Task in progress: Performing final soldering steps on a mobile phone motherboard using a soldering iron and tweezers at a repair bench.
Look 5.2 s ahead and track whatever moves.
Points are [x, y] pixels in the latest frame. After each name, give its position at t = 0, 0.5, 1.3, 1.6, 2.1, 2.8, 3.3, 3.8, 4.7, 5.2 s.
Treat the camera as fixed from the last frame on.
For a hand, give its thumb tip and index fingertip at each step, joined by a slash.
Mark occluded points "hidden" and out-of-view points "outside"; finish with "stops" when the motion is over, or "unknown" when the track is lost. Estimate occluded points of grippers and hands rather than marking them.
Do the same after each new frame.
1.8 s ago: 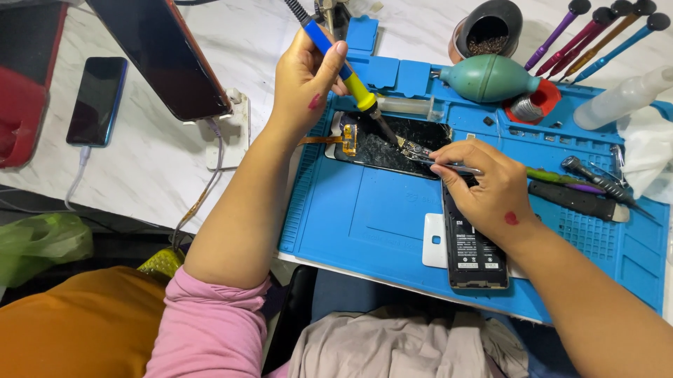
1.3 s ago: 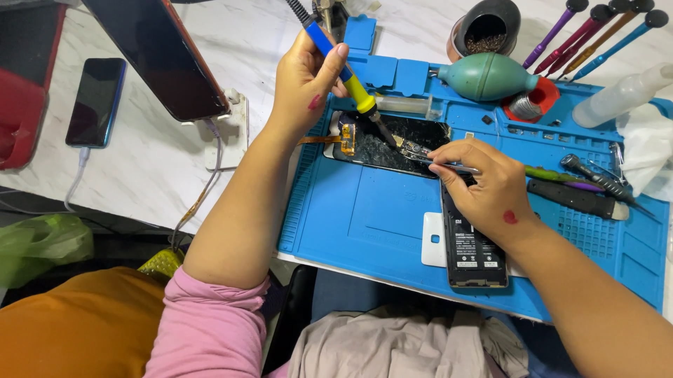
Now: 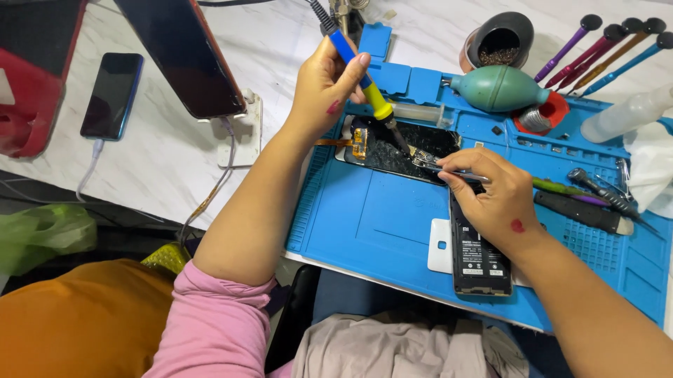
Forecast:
curved metal tweezers: [452, 171] [451, 175] [441, 184] [444, 188] [463, 170] stops
small phone circuit board: [425, 159] [420, 159] [419, 162] [410, 165] [418, 161] [418, 159] [421, 160] [418, 155] [420, 155] [426, 156]
left hand: [366, 58]/[359, 65] [359, 53]/[353, 59] [366, 57]/[358, 64] [363, 53]/[355, 63] [361, 52]/[354, 59] [371, 60]/[362, 66] [368, 66]/[367, 67] [360, 63]/[357, 63] [367, 67]/[350, 66] [371, 75]/[364, 67]
right hand: [440, 172]/[444, 173] [445, 173]/[445, 179] [444, 186]/[435, 192] [444, 183]/[435, 191] [457, 167]/[458, 170] [449, 170]/[453, 170] stops

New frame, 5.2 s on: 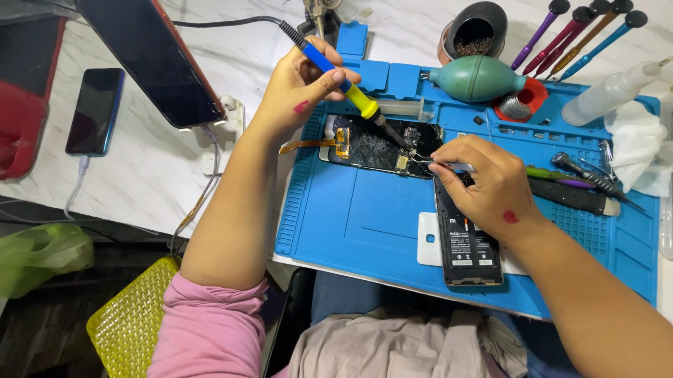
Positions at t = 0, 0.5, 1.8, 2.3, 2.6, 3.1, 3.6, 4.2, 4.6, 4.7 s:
curved metal tweezers: [442, 165] [439, 166] [450, 155] stops
left hand: [346, 73]/[339, 65] [346, 66]/[334, 63] [336, 57]/[331, 45] [346, 64]/[340, 51] [346, 64]/[341, 52] [348, 67]/[343, 54] [349, 65]/[342, 53] [346, 64]/[337, 55] stops
right hand: [434, 163]/[439, 162] [430, 166]/[435, 164] [440, 155]/[445, 154] stops

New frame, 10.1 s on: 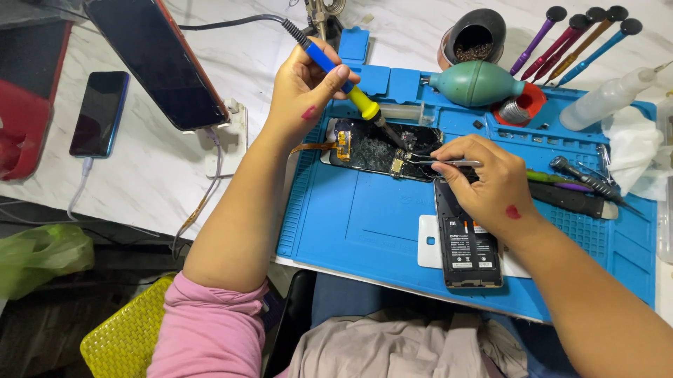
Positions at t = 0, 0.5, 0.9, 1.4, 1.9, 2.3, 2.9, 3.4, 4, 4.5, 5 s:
blue and yellow soldering iron: [353, 92] [354, 93] [316, 53] [275, 23] [273, 28] [290, 18] outside [289, 3] [299, 9] outside [313, 7]
curved metal tweezers: [444, 162] [445, 161] [444, 162] [444, 161] [442, 164] [446, 167] [440, 176] [445, 173] [444, 174] [447, 173] [451, 174]
left hand: [346, 69]/[338, 62] [346, 69]/[338, 63] [297, 42]/[286, 34] [266, 30]/[255, 24] [266, 33]/[259, 22] [286, 22]/[280, 8] outside [295, 1]/outside [306, 10]/[308, 8] outside [321, 4]/outside
right hand: [434, 163]/[440, 161] [435, 163]/[439, 161] [434, 164]/[439, 160] [434, 164]/[439, 160] [434, 167]/[438, 160] [436, 169]/[439, 163] [431, 179]/[432, 172] [433, 176]/[435, 168] [433, 177]/[434, 168] [436, 171]/[436, 171] [436, 172]/[437, 172]

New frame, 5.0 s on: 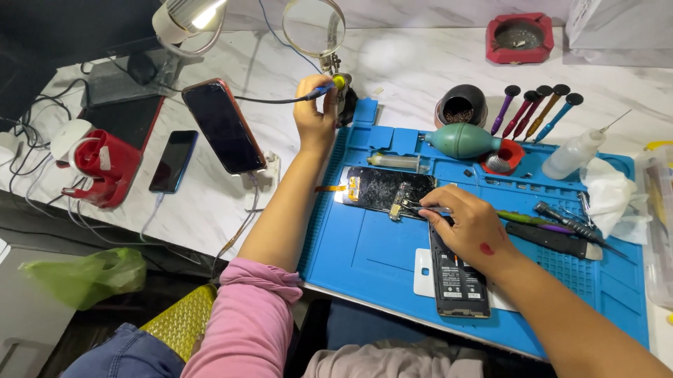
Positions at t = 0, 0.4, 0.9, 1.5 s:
curved metal tweezers: [431, 207] [432, 204] [425, 211] [419, 220]
left hand: [335, 85]/[332, 80] [322, 102]/[290, 83] [306, 184]/[280, 155] [229, 266]/[195, 249]
right hand: [422, 207]/[422, 206] [424, 203]/[425, 201] [444, 186]/[460, 159] [562, 177]/[568, 177]

